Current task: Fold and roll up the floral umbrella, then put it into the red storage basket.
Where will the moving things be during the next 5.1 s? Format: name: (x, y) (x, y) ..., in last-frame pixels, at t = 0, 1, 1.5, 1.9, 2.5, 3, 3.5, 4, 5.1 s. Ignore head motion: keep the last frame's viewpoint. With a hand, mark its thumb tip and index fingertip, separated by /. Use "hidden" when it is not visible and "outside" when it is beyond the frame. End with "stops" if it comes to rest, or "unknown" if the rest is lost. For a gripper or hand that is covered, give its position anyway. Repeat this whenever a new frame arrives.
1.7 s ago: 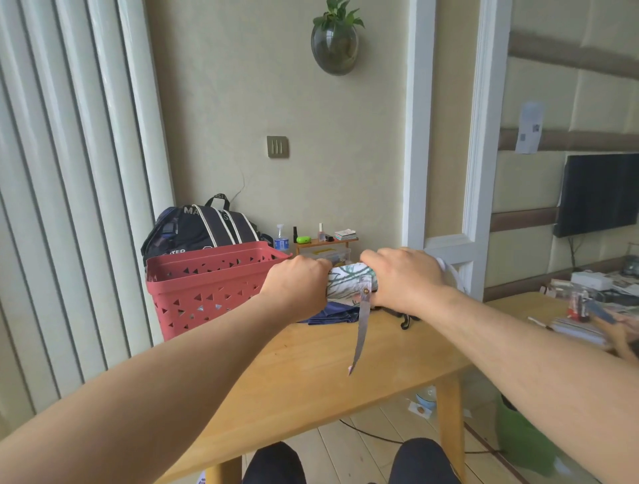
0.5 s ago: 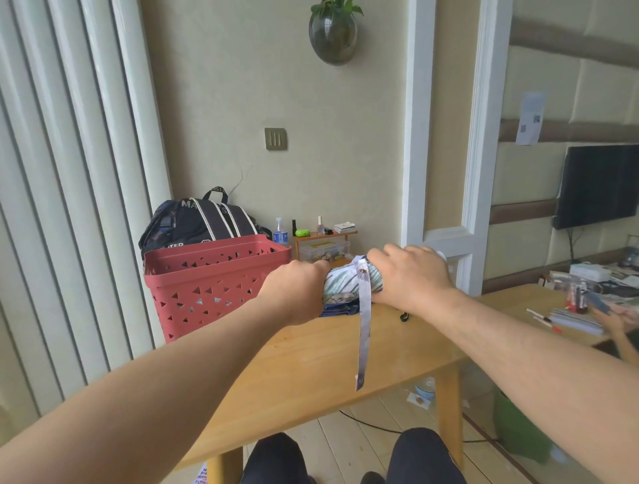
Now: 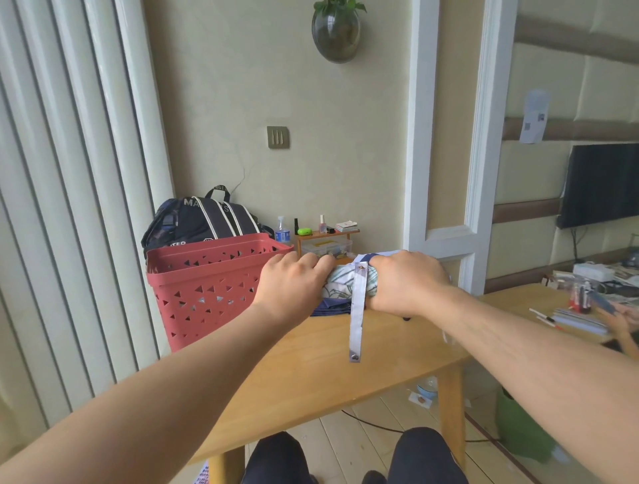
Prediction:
white and green floral umbrella: (365, 279) (364, 268) (368, 255) (353, 259) (354, 269) (357, 274) (345, 280) (359, 273) (349, 295)
left hand: (308, 287)/(319, 271) (318, 293)/(291, 270) (358, 297)/(368, 312) (338, 283)/(337, 288) (341, 284)/(339, 292) (351, 284)/(359, 283) (351, 275)/(344, 281) (350, 286)/(349, 274) (337, 263)/(343, 259)
right hand: (366, 295)/(370, 275) (375, 279)/(383, 261) (381, 265)/(392, 250) (363, 280)/(377, 271) (354, 299)/(351, 288) (363, 301)/(362, 311) (353, 274)/(342, 268) (359, 266)/(351, 282) (352, 276)/(340, 312)

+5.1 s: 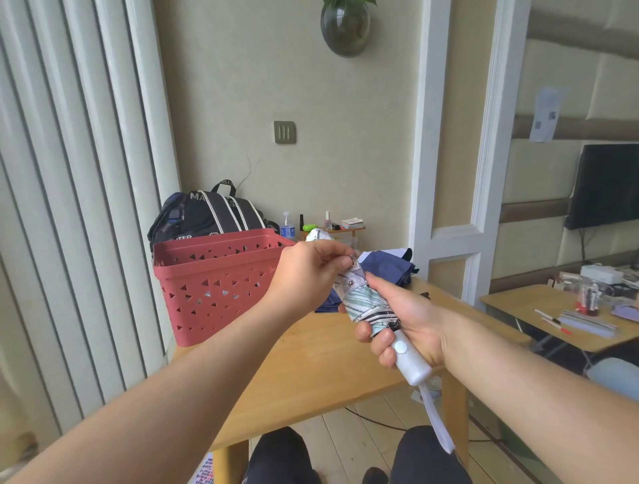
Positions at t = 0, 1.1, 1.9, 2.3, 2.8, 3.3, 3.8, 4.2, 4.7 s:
white and green floral umbrella: (356, 291) (359, 301) (362, 318) (372, 314) (355, 299) (346, 301) (361, 291) (368, 286) (362, 285)
left hand: (345, 259)/(351, 256) (343, 281)/(352, 283) (352, 308)/(360, 309) (352, 291)/(367, 293) (342, 248)/(360, 278) (347, 235)/(345, 240) (322, 254)/(326, 274) (355, 290)/(348, 307) (359, 297)/(346, 308)

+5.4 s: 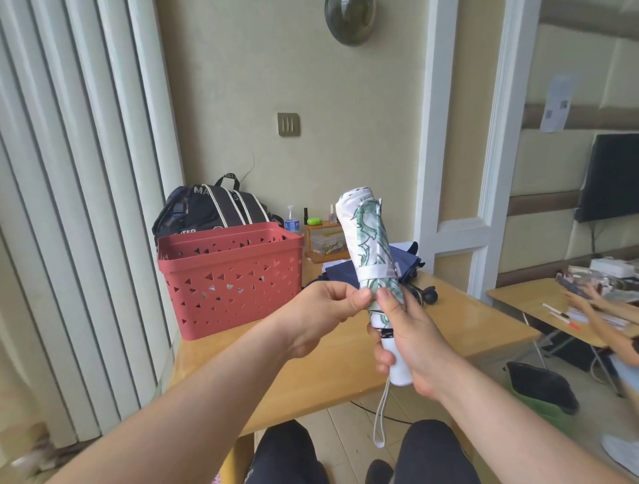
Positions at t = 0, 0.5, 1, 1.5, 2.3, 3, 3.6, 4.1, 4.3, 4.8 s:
white and green floral umbrella: (376, 273) (368, 284) (369, 286) (386, 279) (379, 284) (360, 289) (342, 306) (348, 291) (343, 294) (333, 292)
left hand: (372, 288)/(360, 306) (346, 217)/(338, 237) (331, 226)/(326, 225) (360, 219)/(343, 239) (337, 223)/(336, 228) (312, 237)/(322, 245) (339, 235)/(339, 247) (347, 225)/(333, 229) (339, 224)/(354, 232) (342, 228)/(339, 234)
right hand: (379, 286)/(367, 288) (361, 304)/(372, 286) (355, 312)/(367, 293) (375, 307)/(403, 269) (376, 309)/(398, 276) (365, 312)/(369, 288) (352, 335)/(343, 358) (358, 289)/(347, 312) (347, 299)/(343, 322) (350, 284)/(329, 304)

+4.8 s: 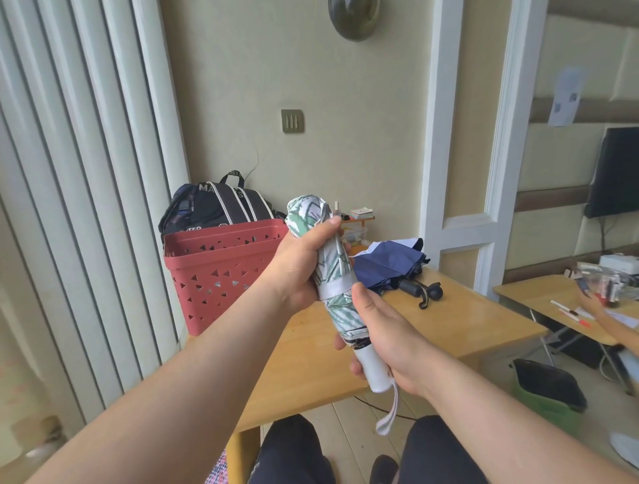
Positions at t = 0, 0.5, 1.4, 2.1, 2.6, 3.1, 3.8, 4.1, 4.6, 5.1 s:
white and green floral umbrella: (337, 287) (335, 293) (338, 301) (359, 272) (378, 265) (378, 263) (374, 277) (373, 278) (352, 279) (301, 219)
left hand: (346, 224)/(343, 230) (325, 208)/(340, 228) (330, 209)/(333, 219) (312, 228)/(321, 253) (363, 273)/(367, 289) (361, 279)/(368, 284) (341, 213)/(337, 213) (340, 215)/(341, 213) (321, 213)/(307, 197) (270, 180)/(273, 184)
right hand: (354, 280)/(334, 299) (343, 302)/(333, 324) (339, 303)/(339, 335) (355, 300)/(351, 309) (385, 287)/(376, 294) (383, 282)/(372, 291) (376, 306)/(389, 292) (376, 308)/(391, 295) (357, 308)/(363, 303) (317, 249)/(322, 254)

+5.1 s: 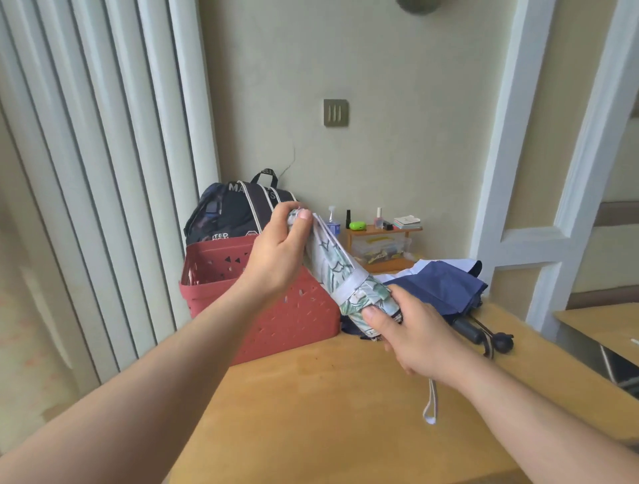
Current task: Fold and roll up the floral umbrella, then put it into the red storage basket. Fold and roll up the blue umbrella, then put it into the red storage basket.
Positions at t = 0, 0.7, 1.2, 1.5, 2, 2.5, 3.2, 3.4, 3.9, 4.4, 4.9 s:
white and green floral umbrella: (350, 285) (270, 230) (259, 287) (262, 291) (259, 280) hidden hidden hidden hidden hidden hidden
blue umbrella: (429, 294) (429, 294) (429, 294) (429, 294) (429, 294) (429, 294) (428, 288) (443, 273) (470, 293) (460, 332) (419, 324)
left hand: (308, 209)/(311, 211) (239, 261)/(240, 243) (229, 309)/(233, 294) (239, 312)/(228, 306) (314, 220)/(319, 217) (399, 319)/(404, 305) (381, 318)/(393, 299) (386, 305)/(395, 274) (396, 266)/(398, 262) (414, 192)/(424, 181) (424, 154)/(431, 173)
right hand: (365, 306)/(370, 311) (304, 228)/(292, 220) (302, 282)/(290, 276) (299, 284)/(294, 279) (323, 217)/(323, 219) (455, 299)/(453, 297) (456, 300)/(456, 287) (481, 271)/(475, 259) (523, 294)/(516, 288) (495, 347)/(481, 332) (462, 325)/(453, 350)

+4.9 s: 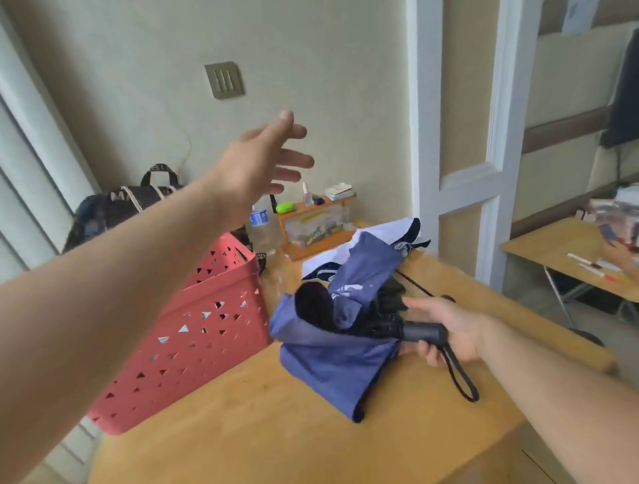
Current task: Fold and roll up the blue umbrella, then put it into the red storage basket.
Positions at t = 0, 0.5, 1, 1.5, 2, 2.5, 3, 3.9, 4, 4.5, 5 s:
blue umbrella: (339, 324) (357, 337) (352, 333) (343, 348) (349, 315) (350, 296) (345, 319) (340, 386) (340, 387) (345, 363) (338, 371)
left hand: (287, 111)/(310, 135) (329, 412)/(330, 338) (354, 242)/(350, 230) (275, 382)/(284, 363) (307, 385)/(333, 344) (321, 267)/(317, 269) (317, 310)/(316, 313) (304, 451)/(312, 443) (305, 449)/(315, 438) (343, 425)/(341, 378) (302, 393)/(308, 381)
right hand: (395, 305)/(392, 334) (436, 361)/(423, 326) (424, 311)/(430, 299) (395, 401)/(369, 375) (375, 264)/(386, 264) (374, 245)/(378, 235) (365, 320)/(366, 284) (377, 465)/(387, 469) (374, 423)/(372, 421) (367, 411)/(377, 350) (397, 398)/(396, 407)

